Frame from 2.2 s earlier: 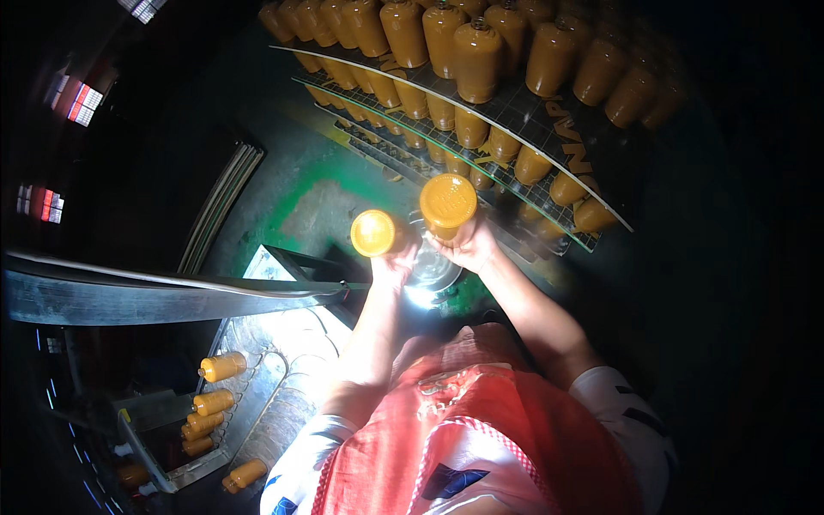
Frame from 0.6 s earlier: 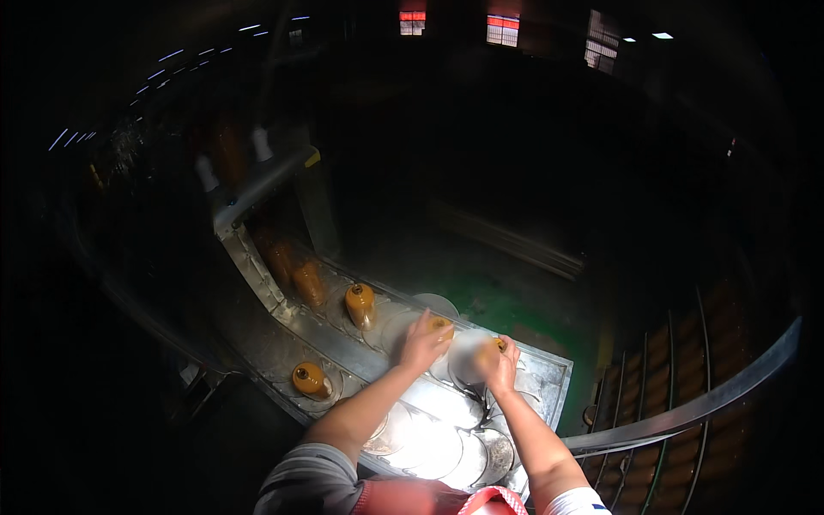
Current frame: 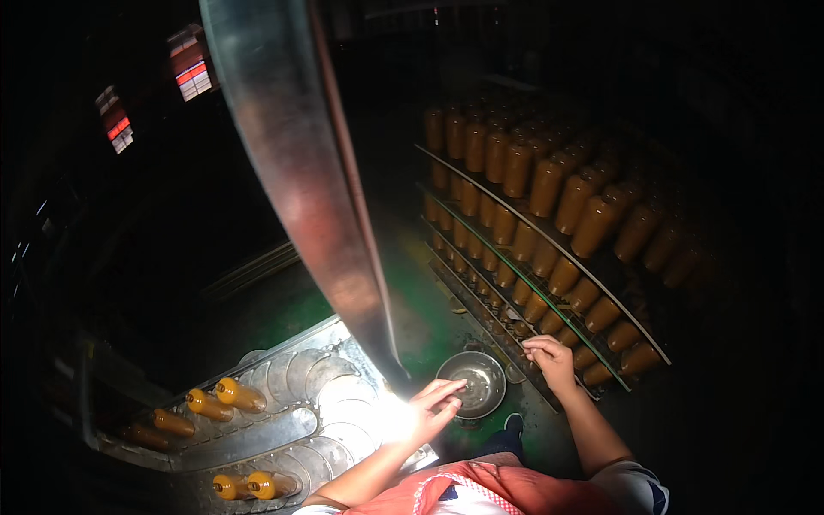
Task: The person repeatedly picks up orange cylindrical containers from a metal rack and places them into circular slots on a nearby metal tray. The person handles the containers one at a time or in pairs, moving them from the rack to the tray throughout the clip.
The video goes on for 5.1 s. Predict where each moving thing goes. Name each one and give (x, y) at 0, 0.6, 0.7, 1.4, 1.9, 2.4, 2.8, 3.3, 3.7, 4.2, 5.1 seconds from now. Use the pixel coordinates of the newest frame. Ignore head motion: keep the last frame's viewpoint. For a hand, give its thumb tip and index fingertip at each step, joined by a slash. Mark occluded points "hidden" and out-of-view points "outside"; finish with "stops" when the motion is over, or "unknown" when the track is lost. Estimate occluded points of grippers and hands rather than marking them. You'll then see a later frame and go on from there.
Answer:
orange bottle: (594, 225) (599, 195) (598, 203) (469, 324) (453, 328) (436, 451) (232, 416) (201, 418) (201, 418) hidden hidden
orange bottle: hidden (650, 215) (652, 213) (568, 294) (534, 314) (578, 437) (382, 483) (239, 399) (222, 415) hidden hidden
orange bottle: (562, 202) (562, 202) (562, 202) (562, 202) (562, 202) (562, 202) (562, 202) (562, 202) (562, 202) (562, 202) (463, 340)
orange bottle: hidden (672, 250) (672, 250) (672, 250) (672, 250) hidden hidden hidden hidden (672, 263) (574, 349)
left hand: (459, 402)/(464, 382) (618, 211)/(617, 190) (616, 218)/(615, 198) (469, 317)/(486, 318) (451, 329)/(467, 328) (409, 409)/(428, 405) (227, 404)/(216, 394) (218, 435)/(213, 426) (349, 444)/(356, 439) (586, 192)/(582, 166) (488, 289)/(501, 290)
right hand: (533, 352)/(525, 346) (634, 211)/(637, 190) (636, 217)/(639, 198) (564, 286)/(553, 287) (532, 307)/(515, 303) (584, 417)/(569, 409) (431, 443)/(419, 423) (249, 407)/(239, 398) (392, 393)/(382, 386) (678, 232)/(685, 213) (617, 290)/(600, 287)

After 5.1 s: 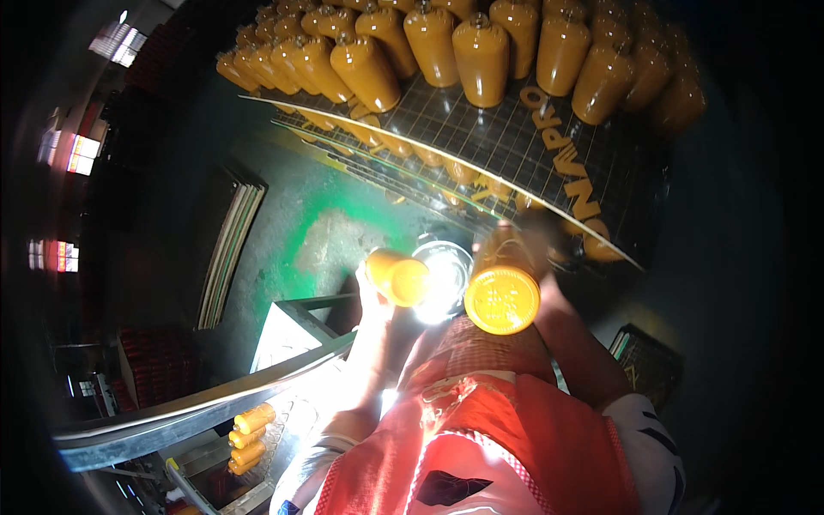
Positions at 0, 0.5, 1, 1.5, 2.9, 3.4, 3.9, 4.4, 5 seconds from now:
orange bottle: (397, 277) (364, 299) (414, 345) (283, 424) hidden hidden hidden hidden hidden
orange bottle: (503, 283) (410, 283) (514, 336) (465, 418) hidden hidden hidden hidden hidden
orange bottle: (482, 62) (482, 62) (482, 62) (482, 62) (482, 62) (470, 103) (373, 277) (359, 305) (304, 454)
orange bottle: (601, 84) (601, 84) (601, 84) (601, 84) (601, 84) (607, 122) (449, 259) (431, 288) (325, 381)
left hand: (363, 262)/(382, 250) (361, 296)/(370, 287) (382, 355)/(398, 354) (263, 443)/(254, 441) (463, 168)/(444, 119) (461, 88)/(444, 64) (361, 272)/(381, 263) (358, 305)/(376, 293) (272, 461)/(267, 450)
right hand: (530, 225)/(499, 225) (413, 269)/(390, 273) (508, 323)/(491, 322) (468, 407)/(454, 405) (585, 100)/(595, 68) (635, 108)/(638, 82) (443, 240)/(425, 247) (431, 279)/(406, 289) (519, 366)/(500, 369)

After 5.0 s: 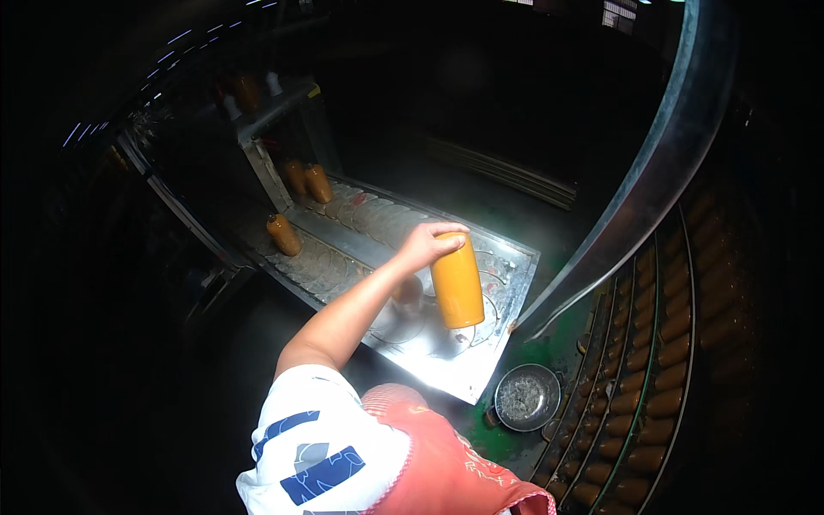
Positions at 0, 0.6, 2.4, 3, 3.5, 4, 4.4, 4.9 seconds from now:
orange bottle: (456, 279) (397, 197) hidden hidden hidden hidden hidden hidden
orange bottle: (531, 305) (425, 216) hidden hidden hidden hidden hidden hidden
orange bottle: hidden hidden (696, 439) (620, 390) (555, 346) (547, 343) (503, 388) (417, 229)
orange bottle: hidden hidden (693, 502) (665, 505) (626, 404) (616, 400) (558, 473) (489, 417)
left hand: (462, 242)/(467, 234) (409, 208)/(413, 198) (724, 435)/(738, 430) (683, 387)/(682, 368) (594, 342)/(598, 358) (585, 338)/(594, 353) (529, 353)/(539, 367) (410, 200)/(412, 187)
right hand: (539, 472)/(529, 459) (431, 216)/(437, 200) unknown

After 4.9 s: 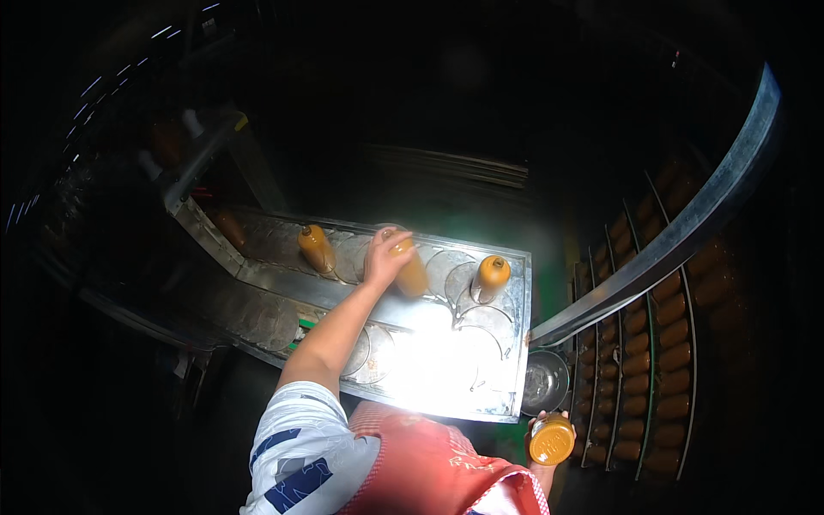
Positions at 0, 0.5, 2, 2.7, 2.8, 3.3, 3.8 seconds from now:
orange bottle: (407, 264) (381, 249) hidden hidden hidden hidden hidden
orange bottle: (551, 439) (430, 257) hidden hidden hidden hidden hidden
orange bottle: hidden hidden (738, 336) (690, 357) (668, 363) (592, 339) (582, 326)
orange bottle: hidden hidden (734, 403) (713, 415) (702, 410) (647, 371) (641, 369)
left hand: (413, 250)/(411, 234) (379, 267)/(381, 251) (741, 348)/(749, 339) (715, 342)/(712, 329) (697, 340)/(692, 333) (607, 334)/(612, 345) (597, 329)/(606, 340)
right hand: (570, 421)/(558, 409) (418, 262)/(419, 249) (740, 396)/(750, 391) (730, 425)/(731, 419) (726, 419)/(723, 409) (667, 372)/(657, 362) (657, 367)/(649, 354)

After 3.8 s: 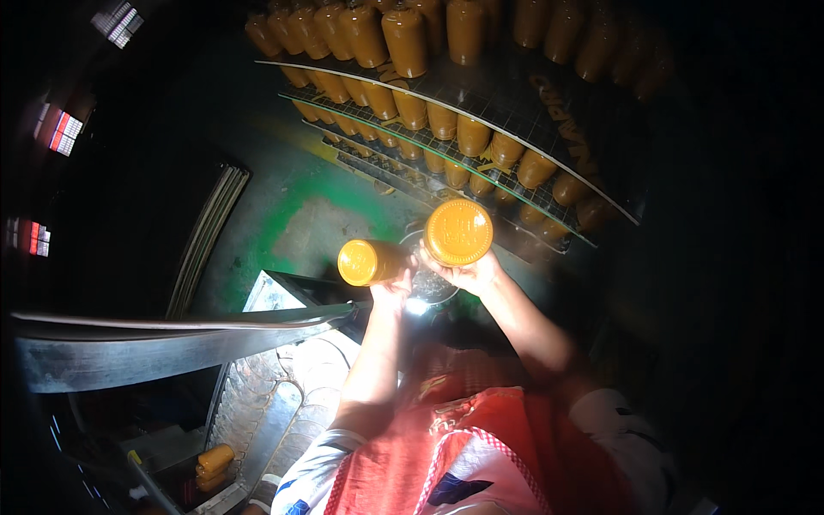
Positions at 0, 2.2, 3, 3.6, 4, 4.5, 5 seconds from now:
orange bottle: hidden hidden (633, 70) (624, 89) (536, 197) (406, 248) (378, 265)
orange bottle: hidden hidden hidden hidden (685, 149) (520, 218) (479, 231)
left hand: (374, 261)/(396, 253) (414, 379)/(416, 367) (645, 73)/(649, 60) (650, 99)/(649, 78) (537, 182)/(513, 166) (404, 239)/(425, 232) (381, 259)/(405, 248)
right hand: (465, 223)/(435, 232) (526, 367)/(521, 359) (690, 96)/(692, 86) (704, 93)/(706, 85) (728, 150)/(721, 141) (533, 192)/(503, 197) (484, 219)/(451, 226)

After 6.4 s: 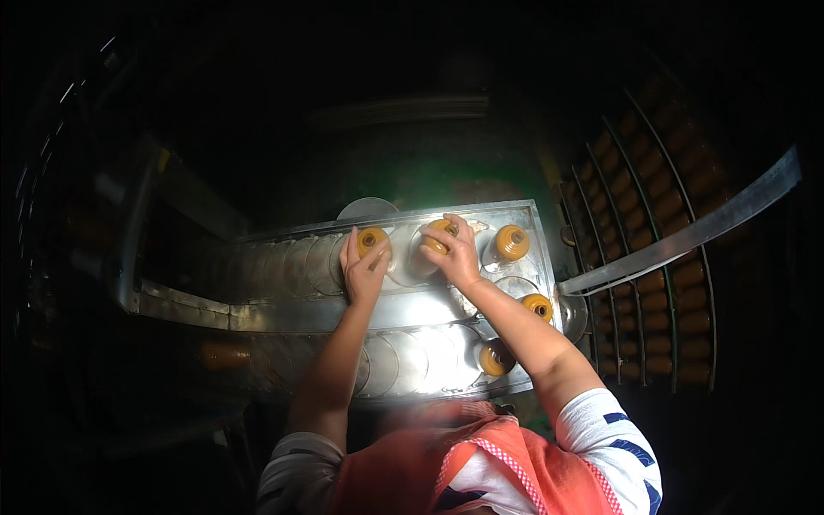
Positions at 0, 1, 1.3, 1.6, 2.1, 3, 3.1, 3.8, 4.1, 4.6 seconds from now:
orange bottle: (760, 286) (760, 286) (760, 286) (752, 260) (760, 273) (729, 315) (716, 320) (635, 275) (635, 275) (654, 357)
orange bottle: hidden hidden (773, 324) (773, 324) (772, 306) (765, 346) (760, 345) (709, 302) (711, 309) (697, 380)
left hand: (387, 260)/(385, 244) (707, 334)/(709, 329) (758, 299)/(764, 291) (751, 271)/(757, 263) (758, 280)/(764, 276) (735, 296)/(730, 279) (723, 294)/(717, 283) (636, 276)/(643, 285) (637, 276)/(645, 283) (652, 329)/(656, 336)
right hand: (429, 253)/(428, 234) (681, 435)/(683, 430) (702, 430)/(702, 426) (735, 361)/(739, 356) (762, 294)/(767, 290) (756, 350)/(757, 344) (753, 347)/(751, 338) (688, 305)/(682, 293) (686, 307)/(684, 295) (688, 366)/(682, 353)

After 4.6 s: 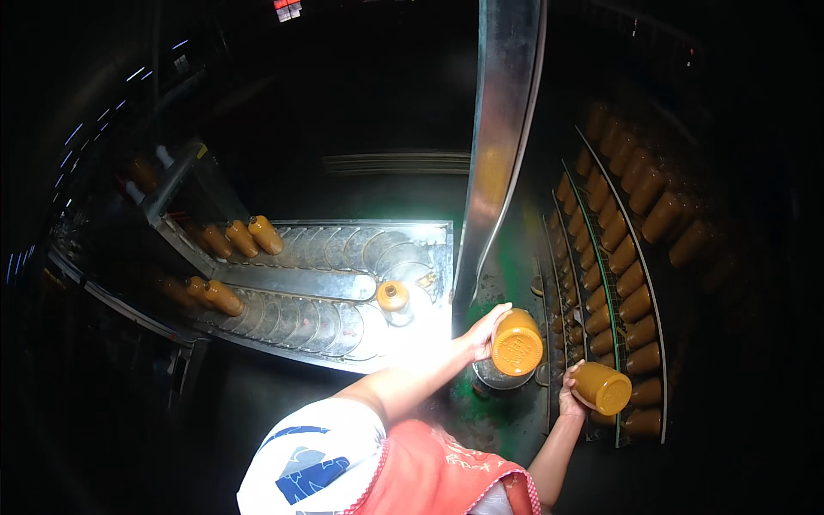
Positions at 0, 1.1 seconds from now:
orange bottle: (516, 341) (278, 221)
orange bottle: (599, 388) (308, 225)
left hand: (504, 301)/(518, 314) (296, 225)/(295, 214)
right hand: (602, 379)/(591, 361) (329, 234)/(327, 222)

